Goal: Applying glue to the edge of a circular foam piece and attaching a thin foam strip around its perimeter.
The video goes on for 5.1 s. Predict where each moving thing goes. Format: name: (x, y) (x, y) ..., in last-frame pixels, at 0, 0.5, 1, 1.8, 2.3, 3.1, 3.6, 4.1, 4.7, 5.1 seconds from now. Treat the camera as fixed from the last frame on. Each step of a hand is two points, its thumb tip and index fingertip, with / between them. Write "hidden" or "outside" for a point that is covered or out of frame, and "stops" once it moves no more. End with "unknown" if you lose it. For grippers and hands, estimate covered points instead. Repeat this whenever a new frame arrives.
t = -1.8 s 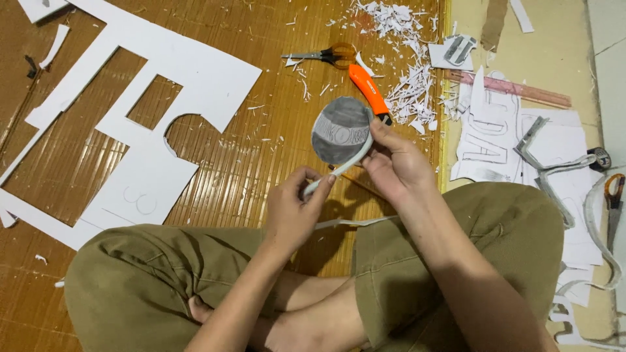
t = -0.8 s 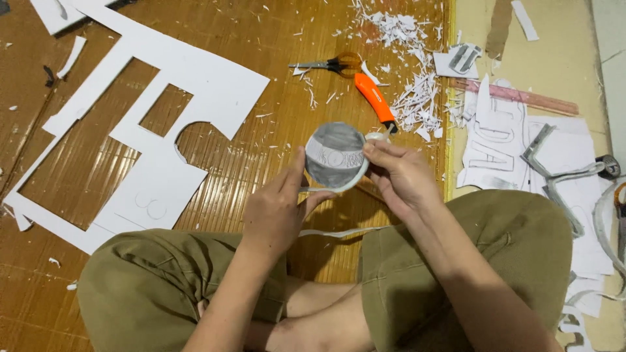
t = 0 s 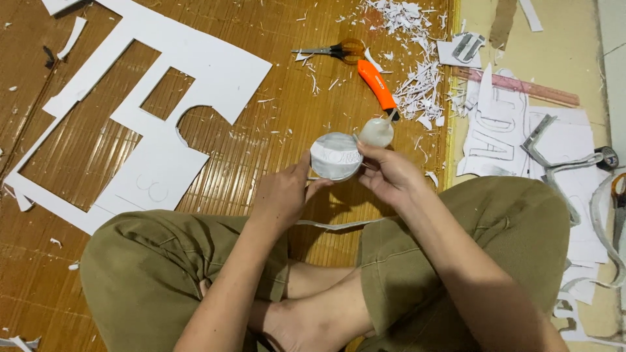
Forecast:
gray circular foam piece with lettering: (335, 156) (334, 140) (324, 135) (317, 153) (296, 138) (337, 109) (396, 78) (406, 76) (318, 132) (314, 136)
long thin foam strip: (315, 180) (314, 175) (330, 167) (299, 188) (284, 226) (310, 168) (337, 165) (272, 113) (211, 182) (229, 192)
left hand: (328, 181)/(305, 153) (329, 178)/(322, 144) (320, 168)/(323, 165) (325, 190)/(323, 175) (318, 172)/(309, 156) (313, 173)/(293, 127) (349, 200)/(345, 173) (269, 124)/(270, 90) (305, 197)/(297, 162) (306, 180)/(300, 154)
right hand: (358, 142)/(357, 145) (359, 138)/(357, 136) (350, 133)/(348, 128) (341, 144)/(338, 143) (323, 160)/(318, 156) (356, 134)/(358, 121) (412, 114)/(413, 98) (418, 123)/(414, 110) (335, 155)/(338, 144) (332, 158)/(335, 152)

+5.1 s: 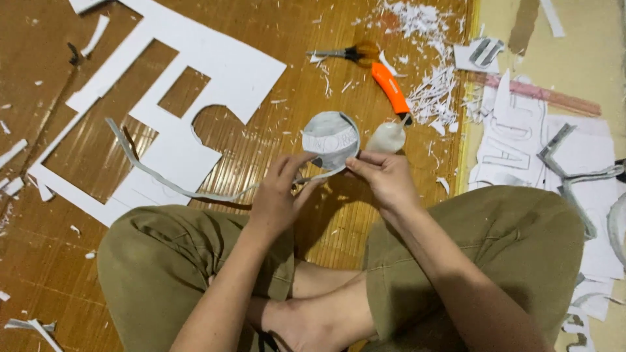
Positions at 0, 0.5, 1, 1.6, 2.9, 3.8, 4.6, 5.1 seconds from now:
gray circular foam piece with lettering: (330, 140) (328, 146) (329, 151) (323, 159) (340, 127) (328, 146) (312, 154) (310, 150)
long thin foam strip: (245, 192) (248, 191) (248, 184) (237, 210) (242, 204) (235, 196) (227, 208) (236, 206)
left hand: (320, 183)/(315, 158) (324, 179)/(328, 174) (319, 177)/(324, 175) (318, 196)/(319, 143) (312, 173)/(329, 165) (316, 181)/(317, 180) (314, 192)/(310, 162) (319, 185)/(315, 164)
right hand: (347, 162)/(350, 156) (341, 166)/(344, 161) (343, 170)/(342, 168) (344, 174)/(345, 165) (357, 147)/(357, 138) (352, 166)/(353, 153) (340, 166)/(339, 156) (328, 165)/(329, 152)

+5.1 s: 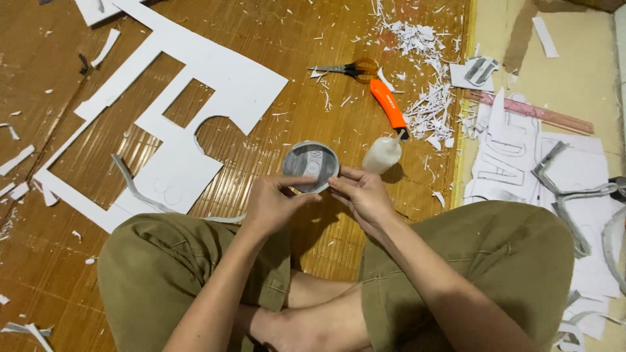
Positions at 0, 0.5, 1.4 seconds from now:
gray circular foam piece with lettering: (310, 166) (314, 164) (328, 149)
long thin foam strip: (237, 219) (243, 218) (251, 210)
left hand: (318, 201)/(315, 180) (319, 199)/(323, 190) (315, 185)/(320, 175)
right hand: (327, 181)/(329, 168) (333, 180)/(333, 167) (345, 172)/(344, 160)

